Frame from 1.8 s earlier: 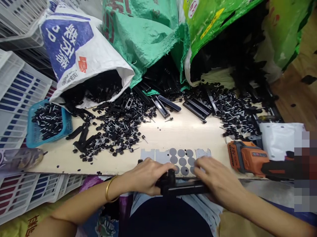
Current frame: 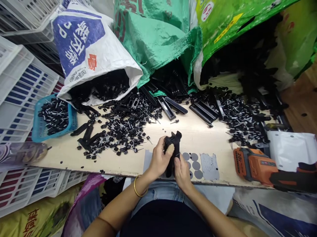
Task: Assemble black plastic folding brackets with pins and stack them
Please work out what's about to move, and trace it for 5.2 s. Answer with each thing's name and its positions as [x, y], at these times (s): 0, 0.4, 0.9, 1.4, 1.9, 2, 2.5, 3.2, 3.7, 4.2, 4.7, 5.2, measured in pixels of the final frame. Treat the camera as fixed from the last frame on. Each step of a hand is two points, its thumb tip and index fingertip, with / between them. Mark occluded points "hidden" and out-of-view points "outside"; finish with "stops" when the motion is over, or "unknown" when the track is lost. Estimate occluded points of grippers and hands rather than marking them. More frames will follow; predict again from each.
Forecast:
black folding bracket: [172, 150] [168, 151] [173, 153] [157, 146] [173, 128] [173, 125] [175, 122] [174, 111] stops
black plastic channel bracket body: [176, 105] [176, 105] [176, 105] [176, 105] [184, 103] [188, 105] [214, 131] [193, 142] [190, 153] [190, 151] [193, 149] [180, 154]
left hand: [173, 143]/[171, 141] [168, 153]/[168, 145] [169, 150]/[172, 145] [165, 153]/[159, 141] [188, 134]/[188, 125] [186, 129]/[187, 122] [187, 128]/[187, 118] [189, 122]/[191, 106] [139, 104]/[136, 101] [159, 149]/[161, 144] [172, 152]/[170, 146] [174, 154]/[175, 149]
right hand: [176, 156]/[171, 160] [176, 163]/[176, 163] [175, 165]/[173, 166] [170, 127]/[170, 122] [193, 104]/[191, 102] [200, 110]/[199, 108] [222, 140]/[225, 136] [191, 145]/[198, 144] [189, 156]/[191, 154] [185, 154]/[188, 146] [198, 158]/[205, 153] [181, 157]/[178, 148]

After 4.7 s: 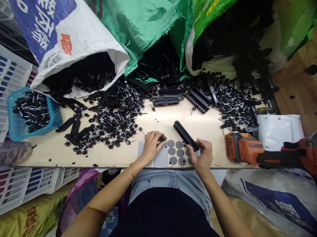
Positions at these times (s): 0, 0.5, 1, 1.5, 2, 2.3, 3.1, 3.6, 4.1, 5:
black plastic channel bracket body: [186, 136] [173, 142] [174, 142] [176, 143] [175, 142] [176, 140] [178, 136] [178, 138] [177, 138] [168, 131]
short black plastic link arm: [161, 139] [167, 141] [167, 139] [169, 138] [167, 140] [168, 138] [170, 137] hidden hidden [161, 151]
forked black plastic arm: [213, 93] [213, 93] [213, 93] [213, 93] [213, 93] [213, 93] [213, 93] [213, 93] [219, 84] [196, 131]
left hand: [166, 141]/[165, 135] [168, 143]/[169, 138] [169, 140]/[169, 135] [170, 139]/[170, 135] [169, 142]/[170, 135] [170, 138]/[171, 133] [173, 135]/[176, 131] [170, 137]/[173, 128] [165, 134]/[169, 124] [170, 132]/[169, 129]
right hand: [192, 145]/[199, 139] [175, 146]/[173, 137] [175, 145]/[172, 136] [175, 145]/[173, 135] [175, 145]/[173, 135] [176, 144]/[174, 134] [177, 144]/[176, 132] [178, 143]/[175, 133] [217, 90]/[218, 86] [195, 133]/[199, 140]

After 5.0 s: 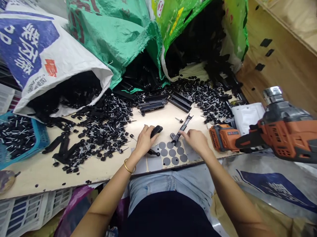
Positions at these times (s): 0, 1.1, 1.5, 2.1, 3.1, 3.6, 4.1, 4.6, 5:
black plastic channel bracket body: [156, 132] [164, 149] [165, 150] [171, 153] [168, 157] [170, 153] [165, 141] [168, 142] [165, 140]
short black plastic link arm: [153, 153] [171, 169] [170, 175] [173, 181] [176, 186] [175, 182] [157, 157] [156, 157] [155, 154]
forked black plastic arm: [182, 129] [190, 126] [178, 125] [179, 130] [184, 134] [189, 135] [188, 141] [192, 143] [180, 143]
left hand: [159, 134]/[157, 131] [171, 143]/[170, 144] [169, 149]/[169, 145] [170, 157]/[171, 147] [169, 163]/[171, 157] [171, 157]/[172, 153] [165, 144]/[167, 136] [166, 143]/[166, 138] [167, 142]/[169, 135]
right hand: [181, 130]/[186, 137] [184, 126]/[179, 126] [170, 133]/[166, 139] [171, 136]/[168, 144] [172, 138]/[171, 146] [177, 136]/[175, 143] [199, 127]/[200, 126] [173, 145]/[171, 137] [181, 133]/[180, 126]

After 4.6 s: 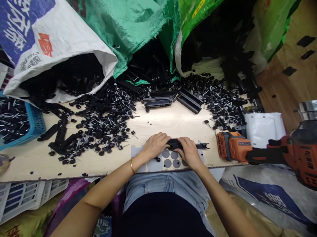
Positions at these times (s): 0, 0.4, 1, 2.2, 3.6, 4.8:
black plastic channel bracket body: [171, 144] [168, 141] [163, 140] [165, 140] [167, 138] [170, 152]
short black plastic link arm: [157, 157] [156, 154] [153, 149] [156, 151] [159, 156] [175, 175]
forked black plastic arm: [195, 146] [183, 145] [190, 145] [190, 143] [190, 137] [189, 125]
metal pin with black head: [134, 134] [134, 134] [136, 130] [148, 140] hidden hidden
metal pin with black head: [207, 122] [207, 122] [205, 118] [179, 140] hidden hidden
left hand: [169, 145]/[170, 139] [171, 144]/[174, 136] [137, 133]/[139, 127] [149, 142]/[150, 139] [163, 142]/[164, 139] [172, 159]/[171, 150]
right hand: [176, 148]/[175, 139] [186, 136]/[186, 129] [206, 120]/[205, 117] [182, 141]/[181, 139] [188, 148]/[188, 141] [181, 131]/[176, 138]

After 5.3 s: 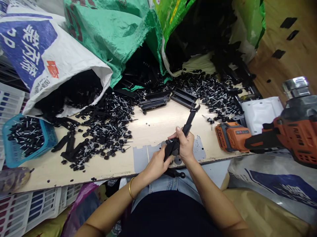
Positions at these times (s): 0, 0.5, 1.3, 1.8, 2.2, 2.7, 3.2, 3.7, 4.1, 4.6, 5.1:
black plastic channel bracket body: [170, 150] [165, 157] [164, 154] [164, 140] [168, 152] [157, 166] [155, 150] [162, 124] [153, 110] [151, 107] [150, 108]
black plastic channel bracket body: [158, 95] [158, 95] [158, 95] [158, 95] [158, 95] [158, 95] [158, 95] [158, 95] [158, 92] [155, 90] [162, 85]
short black plastic link arm: [176, 174] [170, 178] [169, 174] hidden hidden hidden hidden hidden hidden hidden hidden
left hand: [175, 157]/[171, 149] [166, 142]/[174, 148] [169, 152]/[172, 137] [166, 146]/[166, 134] [164, 161]/[168, 145] [163, 180]/[166, 172] [156, 157]/[163, 152] [169, 136]/[163, 117] [169, 119]/[167, 105] [162, 113]/[163, 102] [162, 113]/[161, 99]
right hand: [176, 126]/[171, 137] [175, 132]/[169, 139] [176, 128]/[172, 137] [189, 123]/[198, 113] [177, 159]/[184, 154] [163, 171]/[175, 176] [159, 155]/[165, 166] [176, 117]/[166, 121] [170, 90]/[167, 88] [167, 91]/[164, 85] [167, 88]/[169, 85]

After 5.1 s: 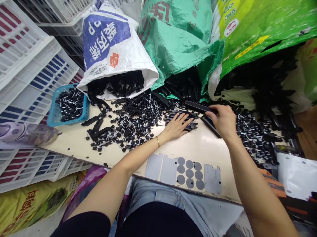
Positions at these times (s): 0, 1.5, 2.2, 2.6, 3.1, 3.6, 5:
black plastic channel bracket body: [200, 107] [183, 160] [184, 162] [184, 163] [185, 162] [183, 164] [182, 163]
left hand: [189, 132]/[193, 119] [176, 162]/[177, 152] [178, 161]/[178, 153] [177, 160]/[178, 153] [179, 160]/[180, 154] [180, 156]/[183, 152] [173, 151]/[177, 146]
right hand: [206, 112]/[207, 110] [182, 164]/[184, 157] [183, 165]/[184, 155] stops

